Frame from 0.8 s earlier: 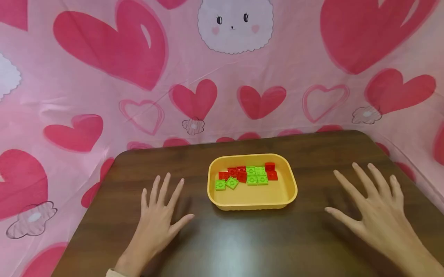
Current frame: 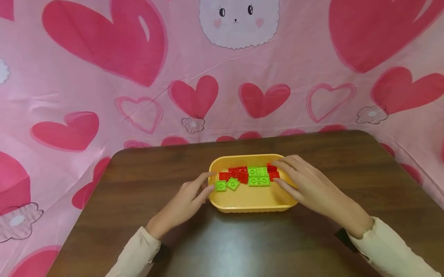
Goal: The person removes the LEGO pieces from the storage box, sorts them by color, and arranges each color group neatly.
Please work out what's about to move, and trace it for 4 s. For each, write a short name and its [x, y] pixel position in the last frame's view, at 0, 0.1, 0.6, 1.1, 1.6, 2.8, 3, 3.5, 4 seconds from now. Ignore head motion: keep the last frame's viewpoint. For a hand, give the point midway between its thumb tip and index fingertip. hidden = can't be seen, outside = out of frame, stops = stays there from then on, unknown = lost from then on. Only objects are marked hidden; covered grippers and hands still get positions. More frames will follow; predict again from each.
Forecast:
red square LEGO piece: [243, 178] [243, 178] [243, 178] [243, 177] [241, 172] [240, 169] [238, 171] [233, 196] [233, 227]
right hand: [273, 175] [266, 175] [244, 179] [242, 178] [242, 174] [238, 172] [236, 176] [233, 201] [233, 233]

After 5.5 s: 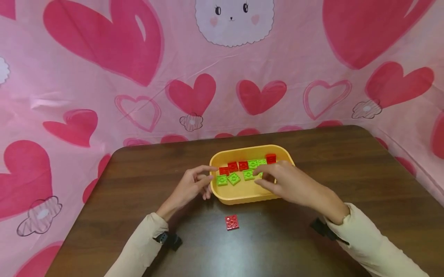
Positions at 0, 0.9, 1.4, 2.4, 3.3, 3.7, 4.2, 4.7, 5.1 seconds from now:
red square LEGO piece: hidden [272, 172] [271, 174] [269, 180] [245, 216] [245, 221] stops
right hand: [255, 183] [271, 175] [273, 175] [268, 186] [246, 224] [244, 228] [245, 227] stops

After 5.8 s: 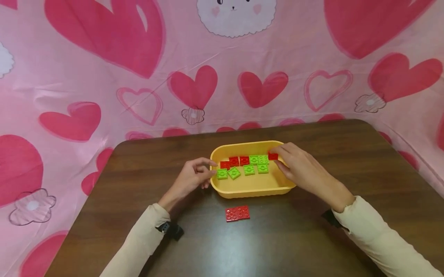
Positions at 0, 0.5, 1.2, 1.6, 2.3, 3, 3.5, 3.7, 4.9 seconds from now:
red square LEGO piece: [273, 156] [273, 154] [275, 159] [276, 163] [277, 169] [272, 167] [269, 164] [267, 165] [254, 207]
right hand: [274, 162] [278, 163] [276, 164] [277, 166] [277, 173] [272, 172] [270, 172] [267, 174] [258, 216]

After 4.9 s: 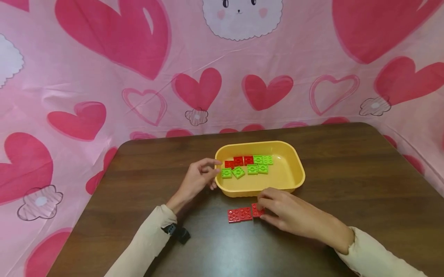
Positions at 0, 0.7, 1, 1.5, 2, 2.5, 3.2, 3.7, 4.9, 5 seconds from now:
right hand: [261, 219] [261, 220] [259, 220] [260, 219] [262, 197] [256, 168] [247, 164] [247, 161] [249, 166] [250, 171]

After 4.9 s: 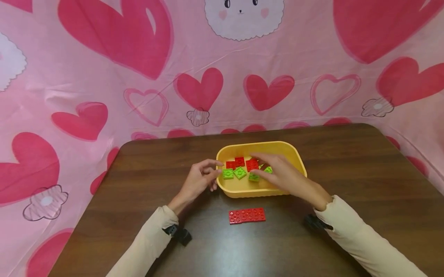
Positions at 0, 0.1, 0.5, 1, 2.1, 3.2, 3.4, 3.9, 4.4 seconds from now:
red square LEGO piece: [252, 165] [255, 167] [262, 173] [267, 188] [272, 212] stops
right hand: [251, 166] [252, 170] [259, 178] [264, 194] [271, 218] [270, 217] [268, 215] [253, 181] [239, 167]

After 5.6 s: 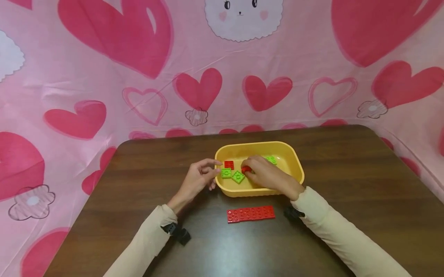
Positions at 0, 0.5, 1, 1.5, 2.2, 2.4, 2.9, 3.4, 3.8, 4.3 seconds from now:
red square LEGO piece: [246, 168] [244, 166] [252, 153] [260, 162] [274, 194] [277, 204] [281, 209] stops
right hand: [243, 172] [239, 167] [251, 156] [262, 167] [277, 202] [282, 212] [285, 216] [284, 217] [283, 217] [278, 204]

